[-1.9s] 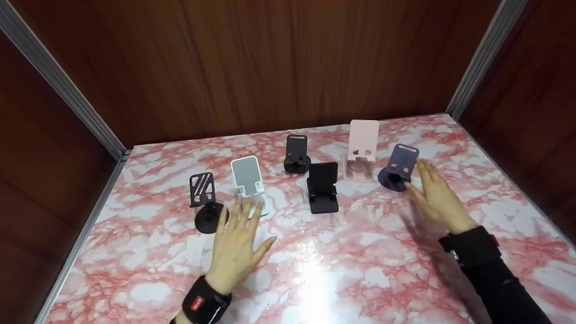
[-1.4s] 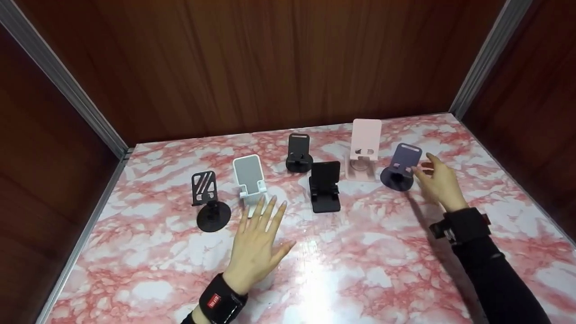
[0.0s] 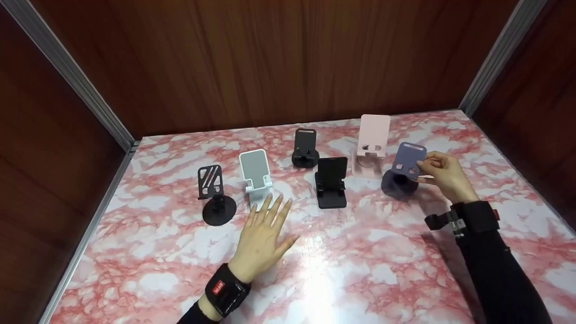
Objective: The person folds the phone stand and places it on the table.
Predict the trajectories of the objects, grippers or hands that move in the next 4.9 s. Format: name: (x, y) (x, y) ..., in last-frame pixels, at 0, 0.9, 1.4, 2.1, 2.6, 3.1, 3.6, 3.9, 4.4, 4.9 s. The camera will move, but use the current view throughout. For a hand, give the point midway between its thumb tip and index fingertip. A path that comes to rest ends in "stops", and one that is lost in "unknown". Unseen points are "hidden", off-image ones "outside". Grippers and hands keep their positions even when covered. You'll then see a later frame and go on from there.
purple phone stand: (405, 169) (385, 167) (359, 176) (327, 189) (320, 189) stops
left hand: (298, 216) (302, 193) (310, 188) (314, 190) (310, 196) (309, 193) (307, 190) (306, 187) (303, 182) (302, 180)
right hand: (421, 160) (404, 157) (377, 166) (344, 180) (337, 182) (340, 184) (340, 184) (340, 185) (339, 188) (336, 191)

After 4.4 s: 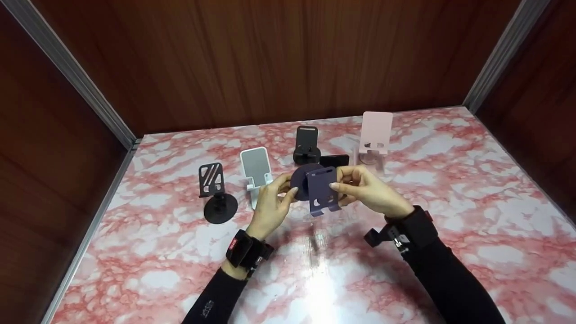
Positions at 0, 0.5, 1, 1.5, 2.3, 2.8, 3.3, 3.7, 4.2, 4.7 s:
left hand: (304, 180) (303, 178) (304, 179) (305, 181) (312, 186) (311, 185) (317, 188) (317, 191) stops

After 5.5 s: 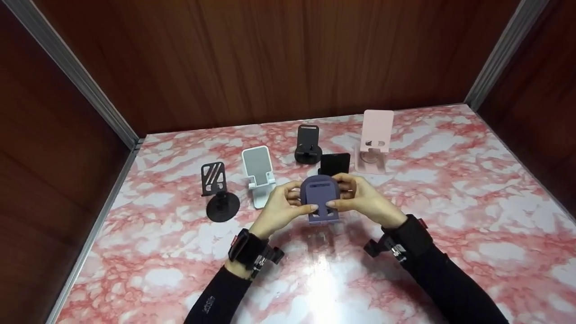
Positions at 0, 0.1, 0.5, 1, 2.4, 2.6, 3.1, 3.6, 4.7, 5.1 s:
purple phone stand: (320, 198) (321, 199) (321, 199) (321, 198) (350, 195) (362, 196) (389, 190) (404, 185) (417, 183) (417, 185)
left hand: (319, 195) (319, 196) (319, 196) (320, 195) (304, 182) (302, 183) stops
right hand: (330, 191) (330, 192) (330, 193) (332, 190) (359, 185) (372, 187) (400, 182) (414, 177) (432, 172) (432, 173)

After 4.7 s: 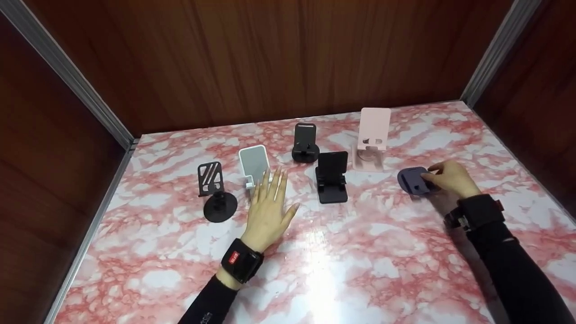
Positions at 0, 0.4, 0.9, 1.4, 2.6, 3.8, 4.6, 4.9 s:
pink phone stand: (372, 139) (372, 139) (372, 139) (372, 139) (373, 139) (389, 140) (381, 155) (365, 162)
right hand: (429, 169) (429, 170) (424, 157) (406, 144) (389, 132) (407, 131) (403, 146) (387, 152)

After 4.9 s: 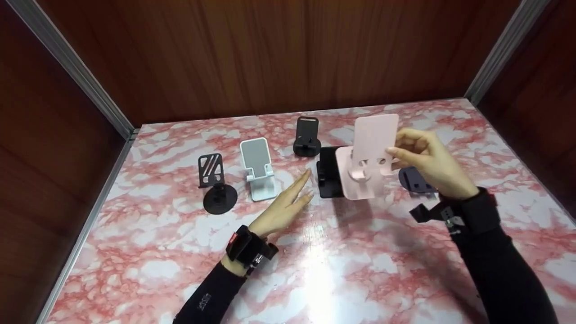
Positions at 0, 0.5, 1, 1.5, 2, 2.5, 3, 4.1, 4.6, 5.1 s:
pink phone stand: (368, 157) (341, 168) (334, 174) (329, 174) (328, 178) (330, 182) (329, 182) (329, 181) (330, 183) (330, 187)
right hand: (390, 147) (365, 161) (356, 168) (352, 176) (354, 184) (352, 187) (350, 187) (351, 174) stops

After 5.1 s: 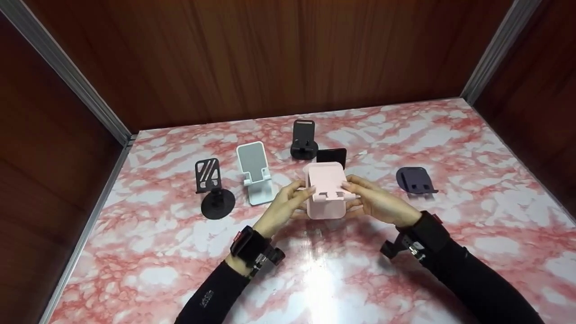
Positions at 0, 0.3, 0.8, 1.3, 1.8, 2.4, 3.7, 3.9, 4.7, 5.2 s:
pink phone stand: (327, 190) (327, 191) (328, 193) (328, 193) (326, 194) (328, 195) (337, 191) (340, 191) (373, 187) (383, 175)
left hand: (317, 185) (319, 188) (320, 189) (321, 191) (320, 193) (322, 196) (310, 177) (313, 185) (289, 193) unknown
right hand: (348, 179) (346, 180) (344, 182) (343, 187) (341, 189) (342, 190) (353, 186) (355, 187) (387, 183) (394, 170)

